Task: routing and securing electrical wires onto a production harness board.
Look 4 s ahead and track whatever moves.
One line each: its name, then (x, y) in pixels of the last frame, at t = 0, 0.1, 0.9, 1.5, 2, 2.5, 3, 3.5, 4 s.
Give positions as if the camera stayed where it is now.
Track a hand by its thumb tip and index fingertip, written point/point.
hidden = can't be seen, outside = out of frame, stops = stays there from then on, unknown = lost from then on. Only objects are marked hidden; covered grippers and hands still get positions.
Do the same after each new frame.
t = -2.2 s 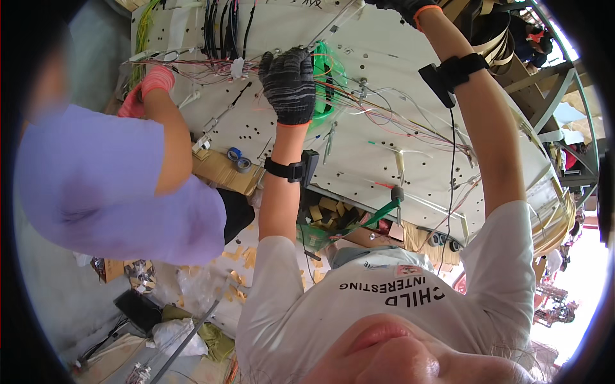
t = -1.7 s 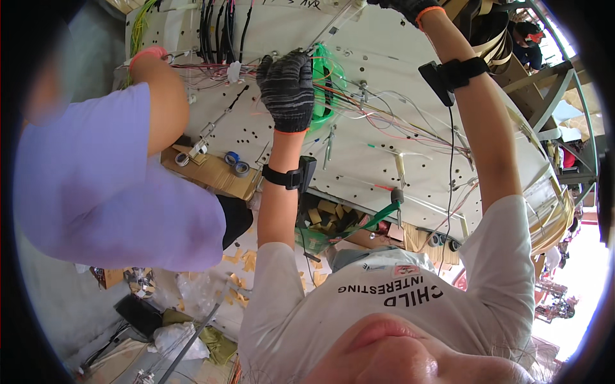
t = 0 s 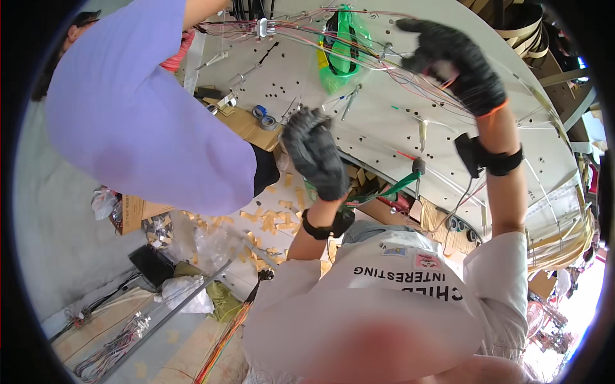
large white connector with orange and pink wires: (443, 72) (463, 66) (337, 74) (328, 68) (225, 59) (222, 67) (209, 71) (283, 32) (316, 27)
left hand: (327, 130)/(310, 114) (315, 118)/(302, 106) (280, 31)/(282, 30) (313, 80)/(311, 67) (242, 56)/(249, 42) (243, 55)/(255, 44) (230, 56)/(238, 38) (292, 45)/(284, 44) (316, 33)/(304, 38)
right hand: (409, 42)/(389, 44) (452, 30)/(428, 28) (330, 86)/(323, 63) (323, 74)/(327, 52) (326, 32)/(326, 23) (367, 21)/(360, 14) (382, 33)/(378, 23) (363, 33)/(361, 23) (329, 26)/(322, 26)

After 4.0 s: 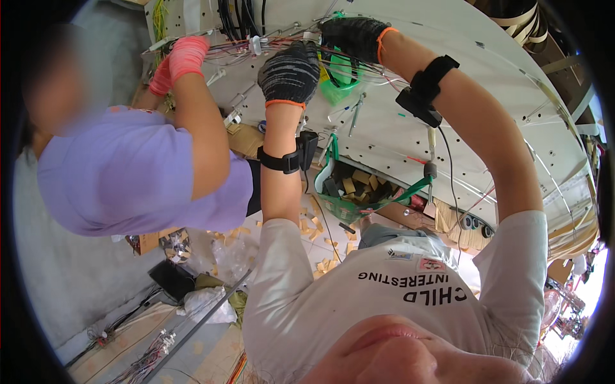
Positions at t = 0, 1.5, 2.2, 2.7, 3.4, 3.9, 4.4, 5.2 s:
left hand: (310, 48)/(298, 53) (304, 37)/(286, 31) (308, 32)/(299, 20) (304, 34)/(300, 20) (313, 30)/(299, 22) (312, 35)/(303, 20) (315, 34)/(317, 18) (298, 23)/(307, 14)

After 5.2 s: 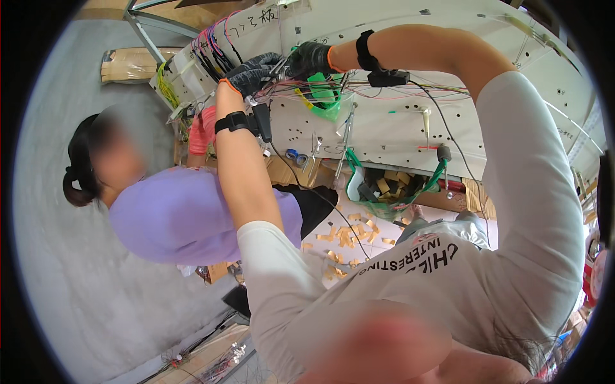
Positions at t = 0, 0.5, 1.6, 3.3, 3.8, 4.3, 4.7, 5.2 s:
left hand: (268, 70)/(272, 57) (250, 57)/(247, 47) (260, 85)/(264, 77) (280, 85)/(261, 63) (238, 93)/(236, 90) (267, 82)/(266, 81) (228, 94)/(226, 92) (258, 153)/(258, 150)
right hand: (291, 77)/(286, 76) (361, 51)/(360, 47) (290, 72)/(292, 70) (335, 123)/(317, 125) (312, 87)/(298, 82) (303, 103)/(288, 85) (305, 86)/(292, 72) (292, 83)/(289, 70)

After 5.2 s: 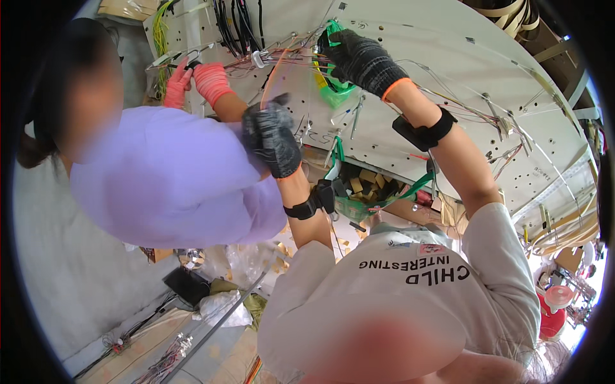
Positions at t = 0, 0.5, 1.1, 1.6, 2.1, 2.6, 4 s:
large white connector with orange and pink wires: hidden hidden (374, 40) (365, 29) (372, 53) (387, 57) hidden
small white connector with thin wires: hidden hidden (327, 61) (318, 65) (315, 61) (322, 59) (277, 101)
left hand: (271, 118)/(271, 115) (334, 101)/(323, 101) (339, 159)/(322, 142) (333, 77)/(314, 70) (313, 64)/(297, 55) (305, 64)/(295, 63) (289, 88)/(275, 86)
right hand: (329, 57)/(330, 44) outside (365, 52)/(359, 44) (360, 36)/(356, 25) (349, 69)/(333, 58) (381, 58)/(376, 48) (349, 48)/(340, 40)

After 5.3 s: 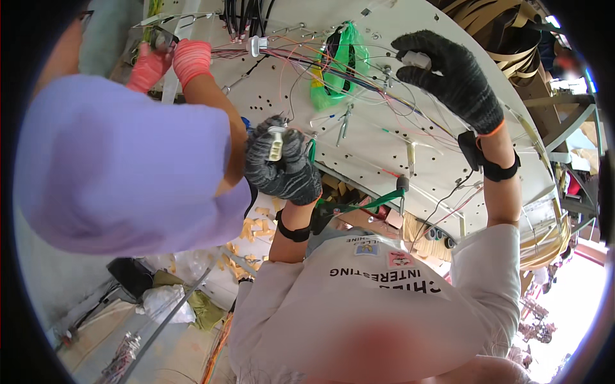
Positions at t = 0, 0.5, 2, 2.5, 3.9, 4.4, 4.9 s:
large white connector with orange and pink wires: (416, 60) (392, 106) hidden hidden hidden hidden hidden
small white connector with thin wires: (277, 144) (300, 176) (295, 185) (287, 192) hidden (299, 131) hidden
long red and black wire branch: hidden hidden hidden hidden hidden (273, 129) (351, 175)
left hand: (288, 132)/(275, 130) (319, 170)/(303, 167) (291, 167)/(289, 159) (258, 170)/(269, 179) (290, 122)/(275, 104) (285, 138)/(277, 133) (367, 234)/(369, 225)
right hand: (404, 65)/(399, 48) (376, 116)/(369, 88) (326, 200)/(309, 180) (317, 127)/(305, 117) (413, 112)/(410, 97) (421, 119)/(424, 103) (368, 192)/(354, 188)

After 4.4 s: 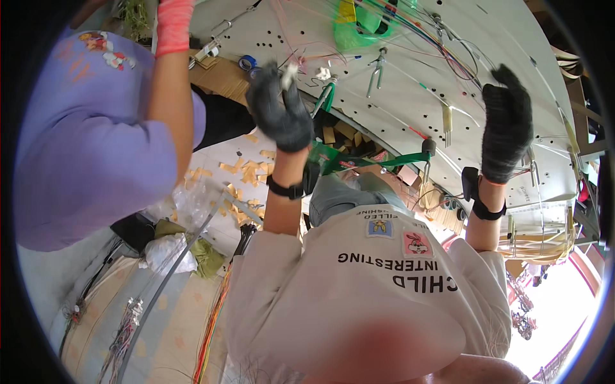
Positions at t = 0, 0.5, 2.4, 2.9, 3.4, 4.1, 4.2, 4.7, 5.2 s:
long red and black wire branch: (288, 69) (399, 148) outside outside (492, 8) outside outside hidden hidden
left hand: (304, 81)/(293, 74) (395, 212)/(401, 205) outside (306, 3)/outside (367, 5)/(386, 10) outside outside outside outside
right hand: (485, 92)/(493, 75) (414, 171)/(393, 159) unknown

